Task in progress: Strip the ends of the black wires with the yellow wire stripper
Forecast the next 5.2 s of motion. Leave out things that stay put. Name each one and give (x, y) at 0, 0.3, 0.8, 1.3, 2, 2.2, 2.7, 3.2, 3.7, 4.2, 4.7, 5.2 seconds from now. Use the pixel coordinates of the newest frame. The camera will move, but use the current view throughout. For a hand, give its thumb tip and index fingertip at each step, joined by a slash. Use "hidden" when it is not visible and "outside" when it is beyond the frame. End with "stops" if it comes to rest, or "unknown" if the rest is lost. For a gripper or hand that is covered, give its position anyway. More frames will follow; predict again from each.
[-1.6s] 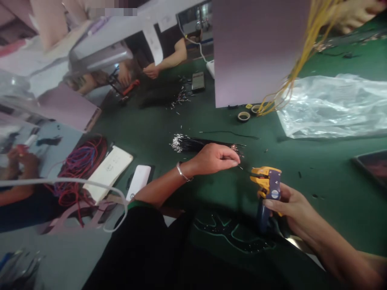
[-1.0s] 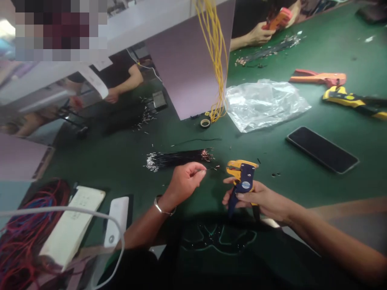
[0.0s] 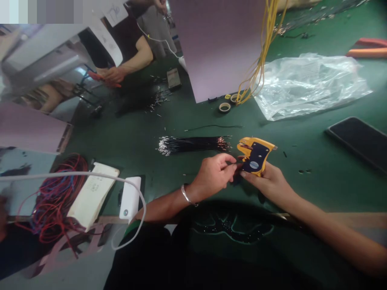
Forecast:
yellow and blue wire stripper: (256, 158) (256, 160) (256, 160) (256, 160) (254, 158) (253, 157) (252, 157) (248, 156) (246, 151) (263, 163) (261, 167) (259, 169)
single black wire: (232, 164) (232, 166) (233, 167) (234, 168) (232, 167) (232, 167) (230, 166) (228, 164) (226, 161) (223, 156) (224, 157) (225, 160)
left hand: (237, 167)/(237, 164) (238, 169)/(239, 166) (239, 170)/(241, 167) (238, 172)/(242, 168) (237, 170)/(240, 166) (236, 169)/(239, 165) (235, 168)/(238, 164) (233, 168)/(237, 162) (230, 164)/(232, 160) (225, 159)/(227, 160) (225, 160)/(227, 161) (228, 164)/(231, 164)
right hand: (240, 173)/(240, 168) (238, 177)/(239, 171) (237, 178)/(239, 174) (235, 178)/(239, 175) (233, 174)/(237, 175) (232, 173)/(236, 173) (231, 171)/(236, 173) (229, 168)/(235, 174) (230, 166)/(235, 171) (252, 186)/(249, 182) (254, 192)/(248, 186) (251, 193)/(247, 190)

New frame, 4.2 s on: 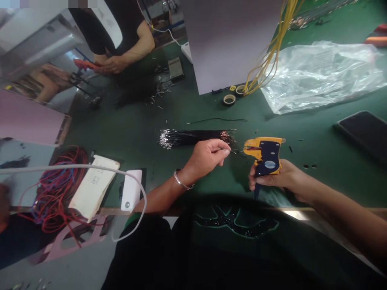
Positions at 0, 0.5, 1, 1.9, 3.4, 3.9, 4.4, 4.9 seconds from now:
yellow and blue wire stripper: (268, 157) (267, 161) (264, 163) (266, 164) (268, 167) (258, 174) (257, 174) (253, 166)
single black wire: (227, 149) (228, 150) (229, 153) (229, 155) (213, 150) (219, 146) (222, 149) (219, 144)
left hand: (229, 152)/(231, 154) (229, 153)/(231, 154) (232, 157)/(235, 157) (233, 158)/(235, 159) (221, 142)/(214, 153) (225, 139)/(218, 152) (228, 143)/(220, 153) (225, 139)/(219, 150)
right hand: (256, 180)/(253, 176) (258, 185)/(252, 180) (256, 187)/(250, 183) (253, 188)/(254, 186) (252, 191)/(255, 188) (248, 196)/(254, 197) (248, 194)/(257, 199) (243, 188)/(253, 196)

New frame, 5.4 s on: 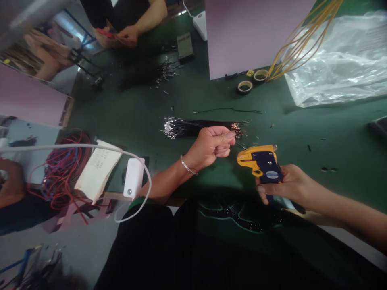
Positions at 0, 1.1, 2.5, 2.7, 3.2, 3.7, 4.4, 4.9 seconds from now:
yellow and blue wire stripper: (266, 166) (269, 164) (280, 160) (278, 157) (269, 158) (268, 159) stops
left hand: (239, 135)/(231, 144) (242, 134)/(232, 145) (227, 122)/(229, 130) (227, 122)/(230, 130) (228, 123)/(230, 131) stops
right hand: (256, 190)/(265, 196) (257, 185)/(260, 187) (258, 179)/(255, 174) (258, 179)/(255, 175) (255, 184)/(251, 178) (254, 184)/(252, 181) stops

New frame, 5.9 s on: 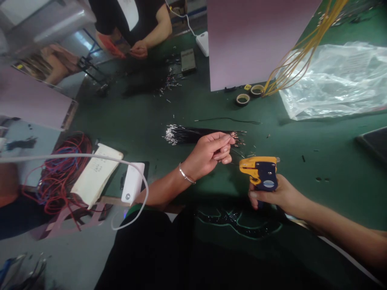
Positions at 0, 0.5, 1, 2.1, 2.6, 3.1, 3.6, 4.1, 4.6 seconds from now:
yellow and blue wire stripper: (265, 175) (267, 180) (266, 177) (260, 174) (257, 174) (258, 174) (259, 172) (260, 172) (262, 169)
left hand: (232, 137)/(234, 145) (235, 140)/(235, 148) (240, 145)/(235, 151) (239, 146)/(234, 152) (237, 145)/(232, 151) (237, 145)/(231, 152) (238, 146)/(232, 152) (236, 145)/(231, 151) (234, 140)/(232, 147)
right hand: (248, 194)/(255, 199) (249, 196)/(259, 205) (254, 197)/(261, 202) (257, 194)/(263, 200) (256, 192)/(259, 195) (256, 193)/(259, 195) (254, 192)/(259, 195) (257, 194)/(261, 197) (252, 189)/(254, 190)

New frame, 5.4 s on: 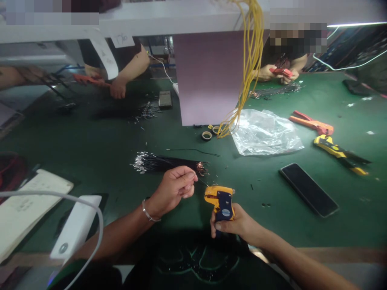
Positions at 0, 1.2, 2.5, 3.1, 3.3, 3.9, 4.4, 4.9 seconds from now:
yellow and blue wire stripper: (223, 205) (223, 208) (229, 225) (229, 214) (227, 216) (230, 211) (231, 196) (224, 182)
single black wire: (195, 179) (196, 180) (199, 195) (197, 182) (196, 182) (196, 180) (193, 177) (200, 189)
left hand: (197, 175)/(196, 180) (198, 177)/(197, 183) (204, 192)/(200, 197) (199, 178)/(198, 184) (198, 177)/(197, 184) (196, 174)/(195, 181) (194, 173)/(193, 179) (202, 186)/(201, 193)
right hand: (214, 227)/(215, 225) (212, 230)/(219, 234) (231, 240)/(239, 240) (221, 233)/(228, 237) (219, 235)/(226, 237) (218, 230)/(222, 232) (220, 220)/(218, 213) (206, 207)/(206, 198)

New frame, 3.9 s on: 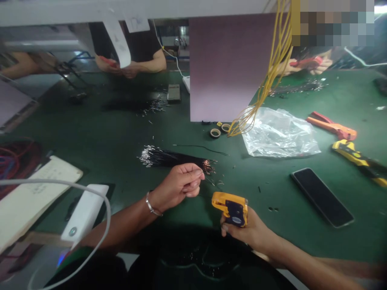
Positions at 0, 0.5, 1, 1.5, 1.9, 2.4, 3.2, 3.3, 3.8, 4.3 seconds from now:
yellow and blue wire stripper: (233, 211) (236, 196) (230, 181) (237, 181) (235, 182) (245, 179) (260, 170) (261, 170) (258, 166) (255, 166)
single black wire: (201, 177) (198, 175) (205, 187) (203, 178) (204, 179) (203, 176) (182, 160) (185, 154) (198, 144) (198, 145)
left hand: (202, 172)/(200, 179) (199, 170)/(198, 177) (208, 185)/(206, 191) (205, 178)/(204, 184) (206, 180)/(204, 186) (200, 172)/(202, 177) (182, 161)/(181, 164) (184, 153)/(184, 154) (197, 142)/(197, 143) (193, 144)/(195, 146)
right hand: (220, 228)/(224, 231) (223, 219)/(221, 212) (210, 206)/(210, 196) (215, 201)/(217, 193) (214, 202)/(216, 194) (221, 196)/(224, 190) (234, 183)/(239, 179) (234, 182)/(239, 178) (235, 178)/(237, 174) (235, 177)/(237, 174)

